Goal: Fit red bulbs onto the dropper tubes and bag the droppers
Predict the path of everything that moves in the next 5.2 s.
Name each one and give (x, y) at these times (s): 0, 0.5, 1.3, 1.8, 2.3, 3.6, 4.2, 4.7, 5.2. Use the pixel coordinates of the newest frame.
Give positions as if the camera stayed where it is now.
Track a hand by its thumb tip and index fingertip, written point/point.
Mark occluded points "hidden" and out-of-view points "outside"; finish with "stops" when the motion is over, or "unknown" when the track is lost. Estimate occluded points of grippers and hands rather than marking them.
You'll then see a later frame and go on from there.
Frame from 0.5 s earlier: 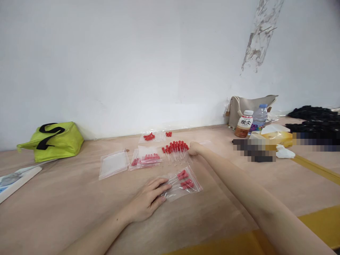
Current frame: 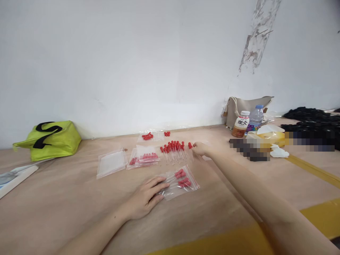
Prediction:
clear zip bag: (177, 183) (178, 183) (178, 182) (179, 182) (179, 182) (202, 148) stops
clear zip bag: (205, 148) (205, 148) (205, 148) (205, 148) (205, 148) hidden hidden (200, 132) (177, 186)
dropper with red bulb: (195, 147) (196, 152) (197, 165) (188, 173) (179, 180) hidden hidden hidden hidden
left hand: (162, 196)/(170, 186) (162, 196)/(170, 186) (162, 195)/(171, 185) (161, 195)/(170, 184) (162, 195)/(170, 181) (162, 195)/(168, 177) (162, 196)/(169, 182) (162, 194)/(164, 173) (160, 203)/(169, 186)

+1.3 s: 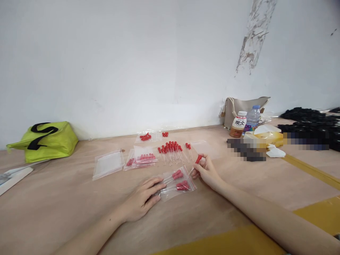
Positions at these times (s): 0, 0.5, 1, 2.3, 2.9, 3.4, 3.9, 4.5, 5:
clear zip bag: (174, 183) (175, 184) (175, 183) (199, 148) stops
clear zip bag: (202, 149) (202, 149) (202, 149) hidden hidden (195, 133) (171, 188) (164, 188) (162, 194)
dropper with red bulb: (194, 166) (186, 174) (176, 181) hidden hidden hidden hidden hidden hidden
left hand: (158, 197)/(168, 186) (158, 196)/(167, 186) (159, 197)/(167, 182) (159, 196)/(165, 178) (159, 197)/(166, 183) (158, 195)/(161, 174) (157, 204)/(166, 187) (157, 202)/(167, 186) (162, 207)/(168, 190)
right hand: (193, 163)/(198, 157) (188, 175)/(192, 171) (186, 173)/(188, 171) (205, 147)/(206, 152) (210, 150)/(213, 149) (200, 143)/(197, 143) (189, 171)/(180, 168) (183, 146)/(186, 146) (188, 150)/(189, 143)

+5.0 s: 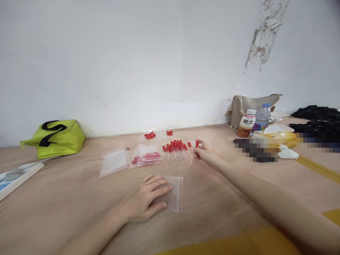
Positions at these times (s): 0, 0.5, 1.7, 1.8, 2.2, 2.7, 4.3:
clear zip bag: (169, 193) (168, 190) (171, 184) (171, 184) (172, 185) (174, 187) (179, 183)
dropper with red bulb: (194, 153) (192, 169) (180, 181) (179, 181) (180, 186) (182, 186) (182, 192)
left hand: (168, 206)/(173, 189) (171, 205)/(176, 183) (166, 197)/(169, 177) (166, 196)/(169, 177) (168, 196)/(171, 178) (165, 199)/(170, 180) (162, 198)/(172, 191)
right hand: (194, 149)/(195, 142) (192, 163)/(197, 157) (188, 177)/(187, 175) (188, 180)/(186, 177) (188, 187)/(185, 184) (190, 185)/(187, 183) (188, 143)/(189, 136)

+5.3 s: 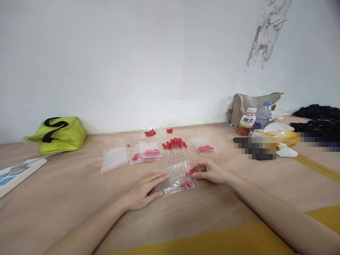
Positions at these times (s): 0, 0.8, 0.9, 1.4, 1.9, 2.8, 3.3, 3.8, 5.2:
dropper with red bulb: (184, 176) (179, 183) (179, 183) (179, 183) (179, 183) hidden hidden hidden hidden
dropper with red bulb: hidden hidden hidden (191, 145) (198, 163) (179, 179) stops
dropper with red bulb: hidden hidden hidden hidden hidden hidden hidden (189, 146) (212, 158)
right hand: (193, 176)/(191, 172) (193, 164)/(195, 165) (194, 156)/(195, 154) (189, 145)/(189, 138) (197, 159)/(201, 153) (190, 175)/(184, 176) (186, 145)/(189, 144) (186, 142)/(186, 142) (214, 152)/(217, 148)

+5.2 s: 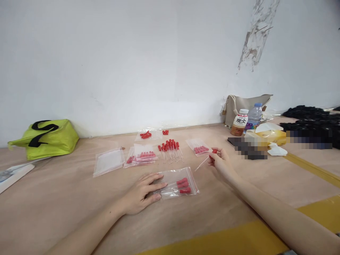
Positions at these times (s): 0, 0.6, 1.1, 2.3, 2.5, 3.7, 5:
clear zip bag: hidden (179, 181) (178, 180) (169, 176) (169, 178) (169, 182) (195, 145)
dropper with red bulb: (206, 159) (191, 168) (181, 176) (170, 174) (170, 174) hidden hidden
dropper with red bulb: hidden hidden hidden (179, 149) (190, 146) (176, 175) hidden
right hand: (209, 153)/(212, 149) (197, 163)/(200, 161) (187, 175)/(187, 173) (175, 142)/(176, 141) (190, 145)/(191, 138) (183, 171)/(186, 168) (208, 140)/(206, 141)

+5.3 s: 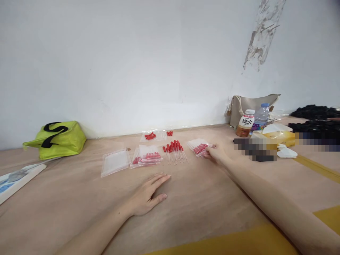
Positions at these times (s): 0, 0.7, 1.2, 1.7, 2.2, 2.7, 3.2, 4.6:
clear zip bag: (115, 162) (116, 160) (131, 160) (175, 191) (175, 186) (177, 185) stops
dropper with red bulb: hidden hidden hidden hidden (188, 145) (198, 161) (198, 161) (185, 179)
left hand: (165, 195)/(170, 177) (119, 164)/(113, 163) (132, 163)/(138, 156) (166, 214)/(175, 192) (164, 203)/(171, 191) (164, 197)/(172, 188) (164, 197)/(172, 188) (164, 197)/(175, 191)
right hand: (203, 148)/(205, 146) (200, 154)/(200, 152) (195, 155)/(193, 155) (175, 149)/(179, 150) (186, 145)/(188, 148) (197, 158)/(203, 148) (197, 158)/(202, 149) (193, 181)/(193, 176)

